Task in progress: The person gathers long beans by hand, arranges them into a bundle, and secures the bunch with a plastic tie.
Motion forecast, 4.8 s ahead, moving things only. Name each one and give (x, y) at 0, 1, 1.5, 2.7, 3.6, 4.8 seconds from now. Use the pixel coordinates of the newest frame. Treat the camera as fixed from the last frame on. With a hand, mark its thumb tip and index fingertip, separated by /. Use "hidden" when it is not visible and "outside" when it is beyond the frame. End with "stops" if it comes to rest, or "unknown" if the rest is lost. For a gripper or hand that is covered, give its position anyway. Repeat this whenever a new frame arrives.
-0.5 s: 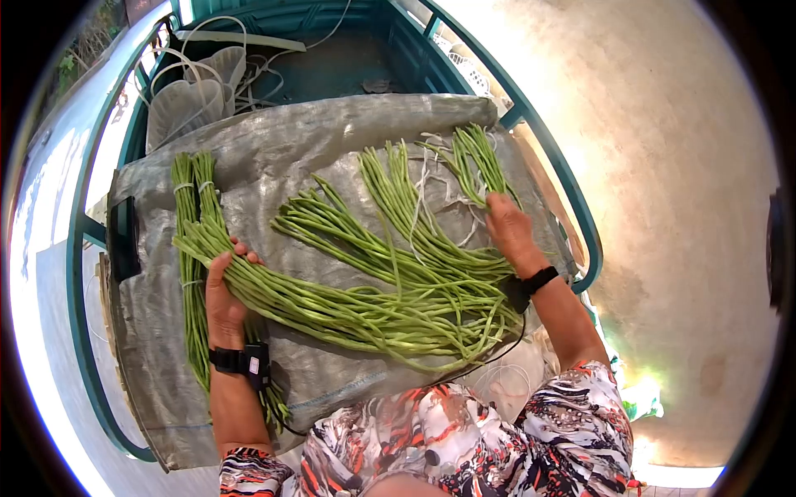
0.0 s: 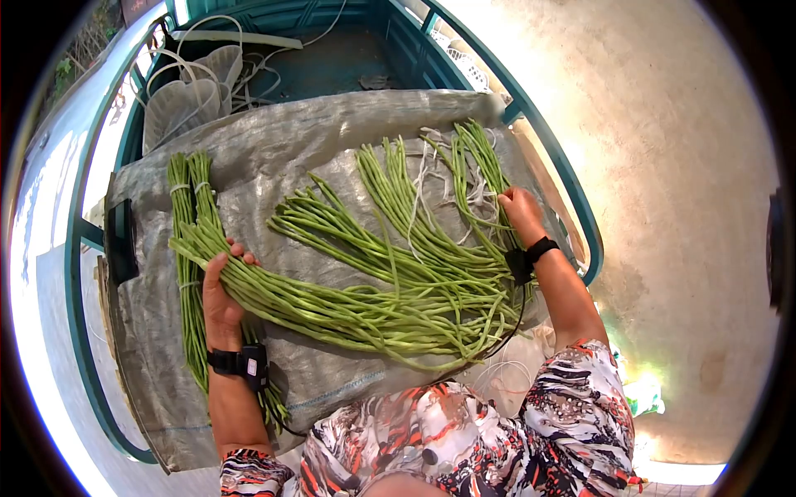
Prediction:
small loose bunch of long green beans: (485, 174) (484, 174) (486, 174) (493, 188) (506, 204) (504, 206)
right hand: (503, 197)/(505, 199) (505, 170)/(505, 171) (494, 188)/(500, 186) (521, 240)/(524, 230) (528, 259)/(531, 259) (557, 250)/(564, 245)

